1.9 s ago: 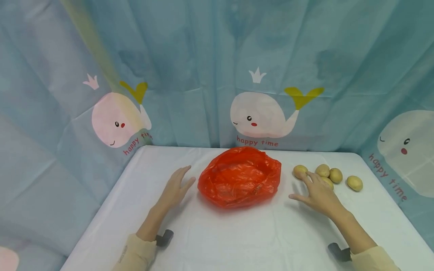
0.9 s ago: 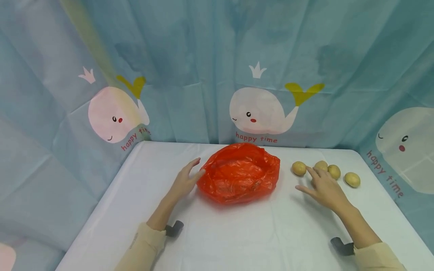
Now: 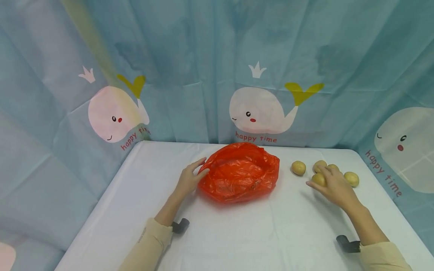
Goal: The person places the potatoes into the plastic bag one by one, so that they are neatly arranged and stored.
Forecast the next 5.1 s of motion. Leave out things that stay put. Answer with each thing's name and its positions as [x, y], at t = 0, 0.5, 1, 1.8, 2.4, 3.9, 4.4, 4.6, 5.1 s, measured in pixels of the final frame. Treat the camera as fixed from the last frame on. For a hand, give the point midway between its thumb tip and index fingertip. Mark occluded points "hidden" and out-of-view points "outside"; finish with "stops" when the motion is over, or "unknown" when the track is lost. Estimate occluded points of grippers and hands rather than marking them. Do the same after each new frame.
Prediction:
yellow potato: [319, 181] [319, 181] [319, 181] [319, 181] [320, 181] [309, 171] [298, 165] [292, 161] [276, 160]
right hand: [310, 176] [315, 177] [316, 180] [316, 180] [316, 180] [305, 170] [293, 164] [287, 161] [270, 159]

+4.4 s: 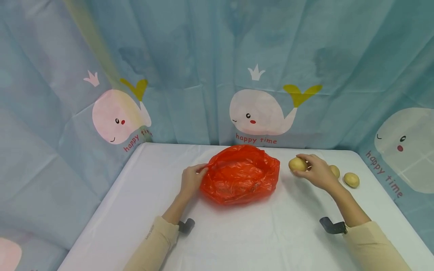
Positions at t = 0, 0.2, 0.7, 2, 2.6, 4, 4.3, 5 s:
yellow potato: [297, 166] [292, 162] [275, 161] [247, 158] [237, 162] [221, 171] stops
right hand: [293, 165] [286, 162] [270, 160] [241, 158] [230, 162] [214, 170] stops

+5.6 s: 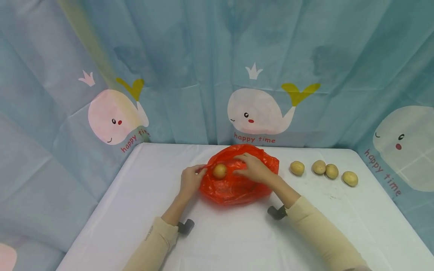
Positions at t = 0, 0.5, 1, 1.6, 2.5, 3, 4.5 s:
right hand: [229, 166] [240, 162] [249, 160] [264, 156] [284, 159] [290, 161] [292, 166]

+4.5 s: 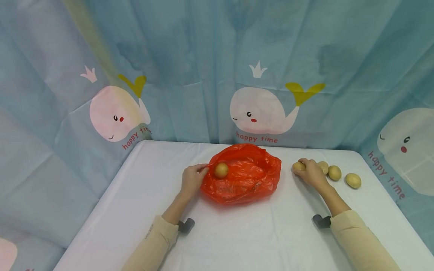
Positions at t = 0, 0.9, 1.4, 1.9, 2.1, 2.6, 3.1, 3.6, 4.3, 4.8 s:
yellow potato: [298, 169] [298, 168] [298, 168] [299, 168] [299, 168] [299, 168] [298, 165] [295, 162] [287, 156] [282, 154]
right hand: [295, 167] [295, 167] [294, 167] [294, 167] [294, 167] [294, 167] [293, 164] [289, 160] [282, 154] [277, 153]

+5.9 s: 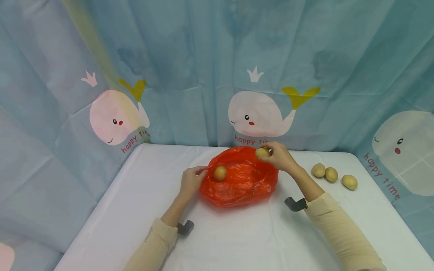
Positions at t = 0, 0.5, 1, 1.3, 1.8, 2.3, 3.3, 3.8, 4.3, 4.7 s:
yellow potato: [262, 154] [254, 156] [243, 160] [239, 163] [235, 166] [232, 168] stops
right hand: [256, 154] [247, 156] [237, 160] [232, 162] [228, 165] [225, 167] [232, 164] [242, 161] [252, 157] [262, 155]

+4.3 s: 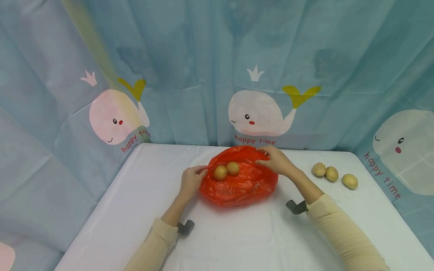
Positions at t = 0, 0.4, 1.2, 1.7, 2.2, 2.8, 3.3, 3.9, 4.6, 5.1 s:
right hand: [253, 157] [262, 154] [287, 152] [297, 153] [305, 154] [312, 159] [315, 164] [316, 168] [312, 168] [311, 167]

